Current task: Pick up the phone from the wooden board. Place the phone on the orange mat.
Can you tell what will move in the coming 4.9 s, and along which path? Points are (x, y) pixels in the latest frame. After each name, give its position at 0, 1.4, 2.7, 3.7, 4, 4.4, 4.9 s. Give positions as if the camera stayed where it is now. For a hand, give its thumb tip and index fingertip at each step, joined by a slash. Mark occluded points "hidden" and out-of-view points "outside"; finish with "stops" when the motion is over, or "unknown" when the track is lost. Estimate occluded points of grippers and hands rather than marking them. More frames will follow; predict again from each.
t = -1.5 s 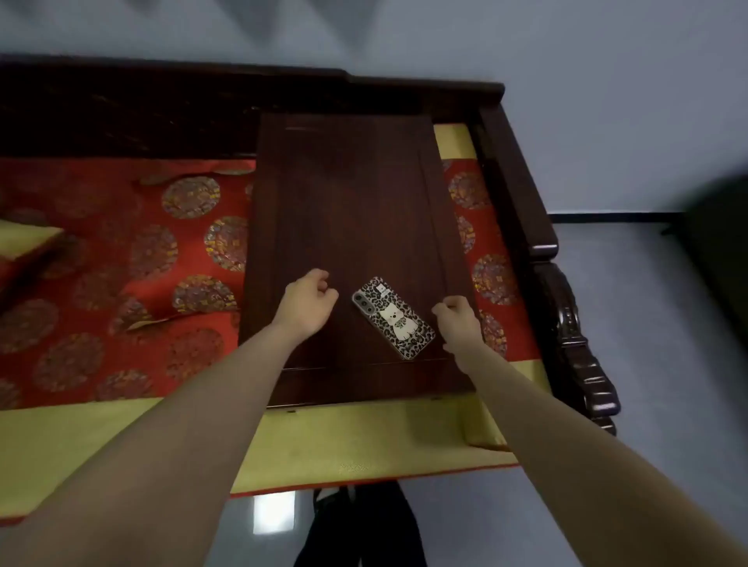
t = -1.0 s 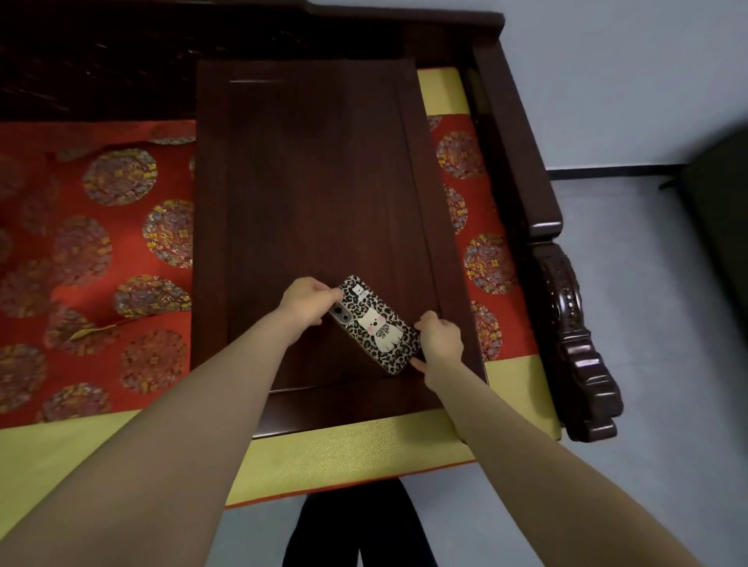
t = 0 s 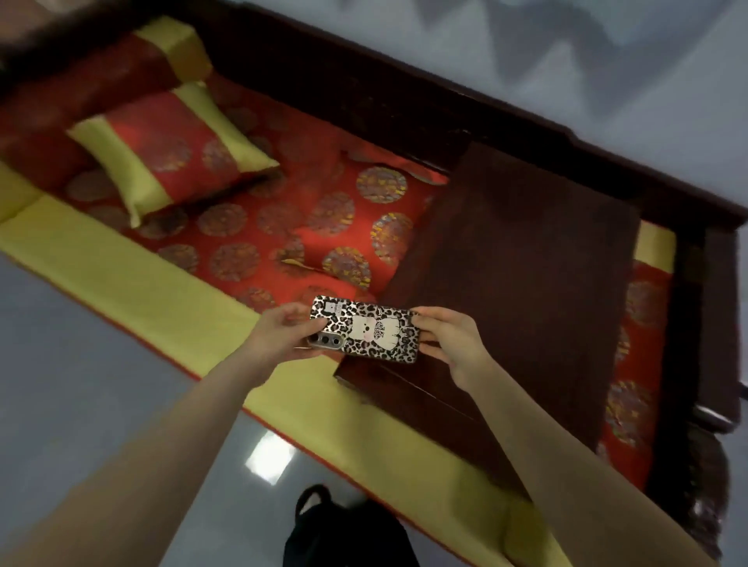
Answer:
phone in leopard-print case: (363, 330) outside outside outside outside outside outside
left hand: (326, 324)/(319, 319) outside outside outside outside outside outside
right hand: (412, 321)/(410, 315) outside outside outside outside outside outside

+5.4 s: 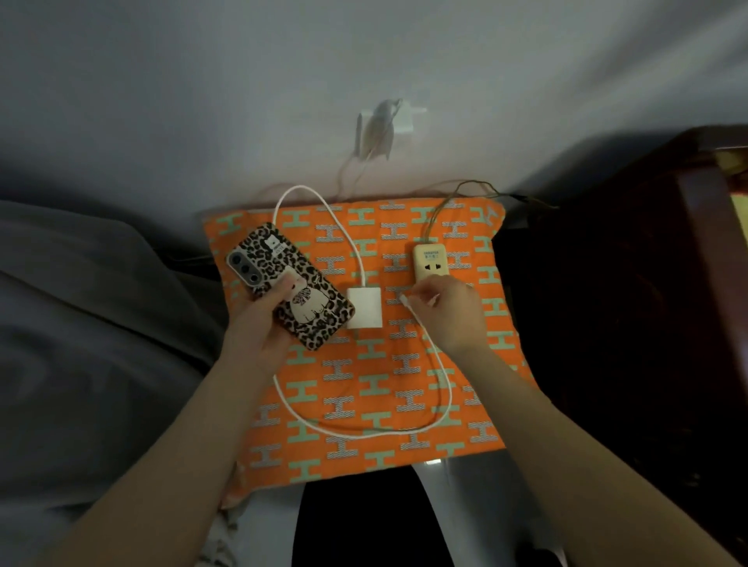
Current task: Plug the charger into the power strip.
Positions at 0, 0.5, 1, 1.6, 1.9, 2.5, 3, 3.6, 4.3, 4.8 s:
phone in leopard-print case: (291, 286) (295, 284) (310, 285) (305, 289) (276, 283) (325, 314) stops
white charger with cable: (365, 307) (362, 308) (364, 304) (363, 303) (363, 308) (452, 267) (461, 273) (484, 263) (451, 263) (440, 266)
left hand: (298, 279)/(282, 257) (295, 269)/(299, 263) (309, 270)/(318, 266) (298, 277)/(304, 274) (278, 273)/(268, 261) (337, 302)/(320, 268) (325, 287)/(311, 272) (471, 318)/(418, 285) (439, 323)/(417, 288) (438, 318)/(420, 287)
right hand: (407, 292)/(408, 295) (390, 309)/(384, 309) (375, 291)/(370, 314) (366, 295)/(367, 318) (366, 291)/(391, 297) (449, 256)/(427, 262) (460, 254)/(452, 249) (484, 259)/(506, 250) (441, 258)/(459, 235) (431, 266)/(444, 246)

